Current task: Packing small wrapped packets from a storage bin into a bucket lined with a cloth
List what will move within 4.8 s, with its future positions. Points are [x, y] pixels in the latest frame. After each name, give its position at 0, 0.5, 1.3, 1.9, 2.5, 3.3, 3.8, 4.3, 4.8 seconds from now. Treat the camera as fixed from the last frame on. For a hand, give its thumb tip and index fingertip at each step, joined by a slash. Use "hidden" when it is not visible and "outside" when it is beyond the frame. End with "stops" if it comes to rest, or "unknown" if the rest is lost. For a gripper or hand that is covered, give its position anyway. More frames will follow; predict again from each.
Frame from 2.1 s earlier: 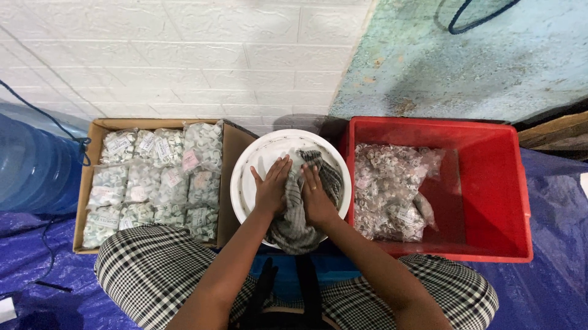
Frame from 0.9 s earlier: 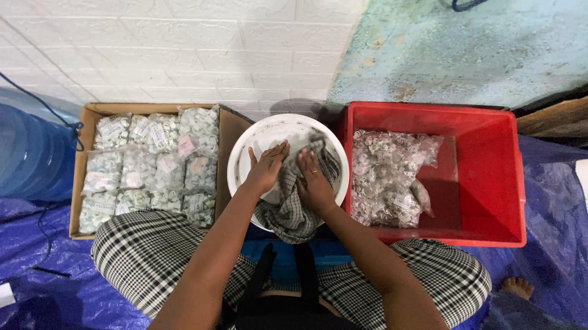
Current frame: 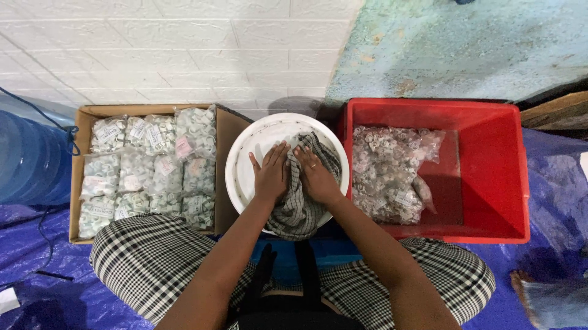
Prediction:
grey checked cloth: [301, 194] [303, 195] [307, 199] [303, 210] [304, 212] [304, 212] [304, 212] [304, 202] [297, 200]
clear packet of small white parts: [285, 160] [288, 161] [300, 167] [297, 169] [294, 171] [296, 156] [293, 155] [295, 162] [286, 163]
left hand: [289, 162]/[289, 146] [289, 162]/[289, 145] [292, 156]/[290, 141] [299, 186]/[297, 146] [293, 182]/[290, 146] [286, 166]/[286, 148] [298, 190]/[286, 165] [298, 173]/[282, 147] [296, 173]/[278, 152]
right hand: [307, 171]/[294, 150] [309, 171]/[307, 148] [327, 193]/[321, 186] [313, 201]/[308, 159] [298, 189]/[294, 143] [302, 165]/[296, 131] [299, 187]/[292, 162] [323, 153]/[317, 143] [289, 153]/[283, 139]

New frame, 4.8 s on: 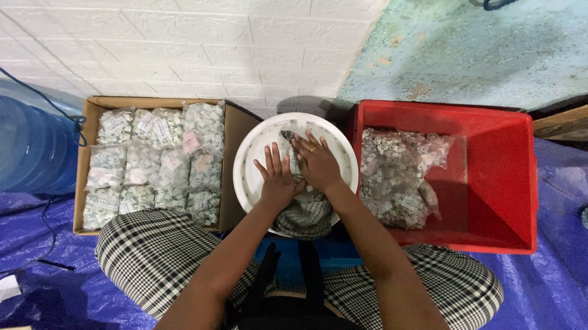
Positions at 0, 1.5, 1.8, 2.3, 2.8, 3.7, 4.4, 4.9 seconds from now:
grey checked cloth: [305, 204] [304, 206] [300, 212] [299, 218] [299, 217] [300, 220] [304, 215] [304, 215]
left hand: [304, 175]/[287, 153] [305, 177]/[287, 146] [293, 167]/[292, 149] [304, 151]/[292, 151] [308, 149]/[294, 149] [305, 148]/[293, 148] [309, 171]/[292, 148] [313, 186]/[285, 149]
right hand: [298, 155]/[292, 140] [304, 157]/[304, 138] [296, 179]/[296, 159] [283, 194]/[282, 186] [286, 196]/[283, 184] [280, 204]/[279, 192] [303, 187]/[299, 175] [300, 183]/[289, 170]

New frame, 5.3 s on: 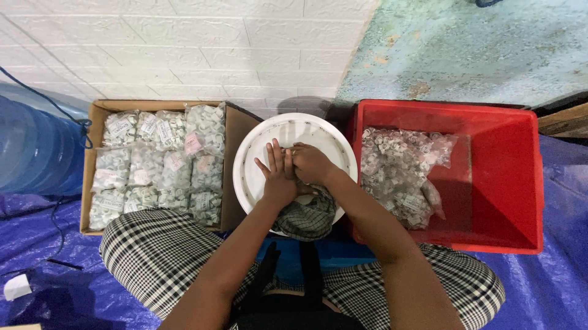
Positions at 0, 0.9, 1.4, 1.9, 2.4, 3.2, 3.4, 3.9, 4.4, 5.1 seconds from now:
clear packet of small white parts: [298, 167] [302, 165] [308, 162] [305, 164] [301, 172] [303, 166] [302, 166] [303, 166] [304, 167] [310, 165]
left hand: [314, 185]/[288, 149] [313, 191]/[299, 145] [302, 149]/[299, 144] [302, 149]/[300, 145] [302, 155]/[301, 149] [319, 180]/[294, 140] [319, 178]/[290, 143] [319, 184]/[294, 139] [309, 164]/[295, 141] [308, 153]/[297, 141]
right hand: [294, 165]/[293, 165] [308, 158]/[308, 139] [290, 189]/[289, 179] [290, 196]/[285, 192] [315, 171]/[313, 151] [306, 161]/[300, 144] [300, 170]/[298, 164] [301, 157]/[300, 147] [310, 176]/[314, 152] [301, 196]/[290, 189]

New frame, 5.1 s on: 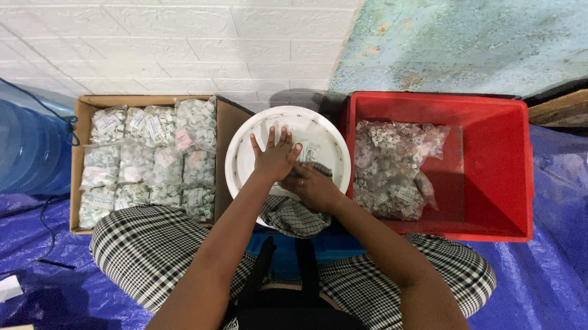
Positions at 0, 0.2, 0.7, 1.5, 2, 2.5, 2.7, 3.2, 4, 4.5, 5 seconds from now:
clear packet of small white parts: [301, 158] [298, 165] [297, 159] [296, 159] [296, 160] [294, 158] [293, 157] [294, 159] [299, 158] [297, 169] [297, 157]
left hand: [300, 146]/[288, 134] [298, 149]/[287, 135] [310, 180]/[296, 142] [302, 184]/[288, 143] [294, 185]/[290, 142] [288, 187]/[287, 140] [289, 191]/[289, 141] [287, 176]/[290, 140] [297, 155]/[291, 142] [297, 156]/[292, 142] [294, 173]/[285, 141]
right hand: [292, 189]/[282, 182] [307, 171]/[307, 149] [304, 180]/[297, 160] [305, 152]/[301, 135] [300, 175]/[302, 150] [296, 175]/[300, 148] [297, 180]/[296, 155] [298, 179]/[295, 165] [289, 194]/[285, 187] [311, 166]/[308, 147] [291, 171]/[293, 166]

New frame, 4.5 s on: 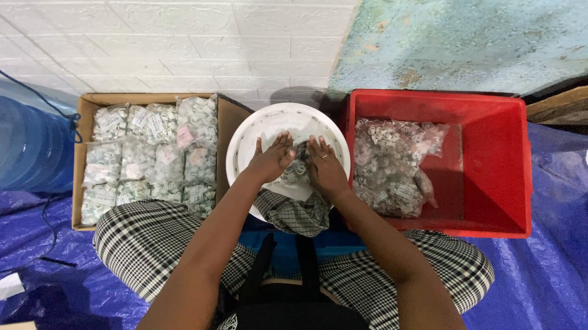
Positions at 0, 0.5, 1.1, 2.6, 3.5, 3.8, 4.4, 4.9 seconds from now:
grey checked cloth: [298, 209] [299, 206] [302, 192] [311, 200] [308, 204] stops
clear packet of small white parts: [296, 165] [296, 153] [290, 157] [302, 155] [297, 161] [296, 151] [303, 157] [294, 145]
left hand: [296, 153]/[291, 139] [293, 169]/[284, 138] [294, 183]/[288, 140] [297, 185]/[288, 139] [288, 179]/[291, 139] [290, 162]/[295, 131] [290, 159]/[290, 145] [293, 169]/[290, 164]
right hand: [310, 163]/[307, 143] [290, 167]/[292, 162] [305, 136]/[309, 126] [324, 163]/[321, 141] [298, 154]/[288, 131] [300, 141]/[294, 128] [312, 167]/[303, 147] [309, 166]/[294, 146]

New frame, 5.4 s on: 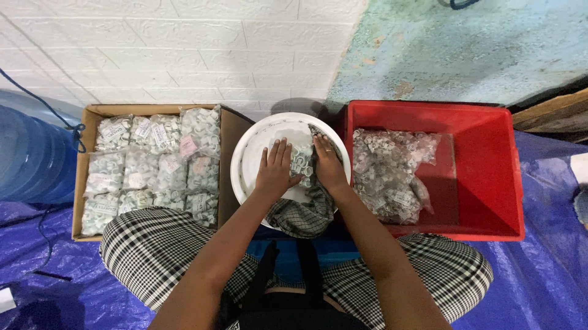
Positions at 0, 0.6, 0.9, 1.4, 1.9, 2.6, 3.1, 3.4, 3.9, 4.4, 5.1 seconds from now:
grey checked cloth: [309, 207] [300, 206] [301, 201] [300, 201] [299, 207] [297, 212] [294, 212] [294, 211] [297, 212] [301, 209] [300, 207]
clear packet of small white parts: [298, 161] [288, 164] [289, 163] [289, 164] [289, 163] [288, 170] [292, 164] [292, 164] [292, 162] [287, 166] [287, 165]
left hand: [304, 175]/[289, 144] [293, 168]/[281, 145] [300, 173]/[285, 148] [291, 169]/[287, 150] [296, 176]/[285, 144] [294, 150]/[284, 145] [295, 148]/[284, 144] [297, 150]/[285, 144] [298, 159]/[286, 144] [284, 173]/[277, 141] [296, 177]/[282, 148]
right hand: [321, 158]/[315, 135] [292, 161]/[286, 145] [285, 159]/[279, 152] [288, 167]/[282, 156] [293, 174]/[291, 154] [293, 185]/[288, 167] [277, 192]/[277, 182] [277, 185]/[277, 183] [294, 183]/[291, 171] [292, 172]/[286, 150] [283, 184]/[285, 161]

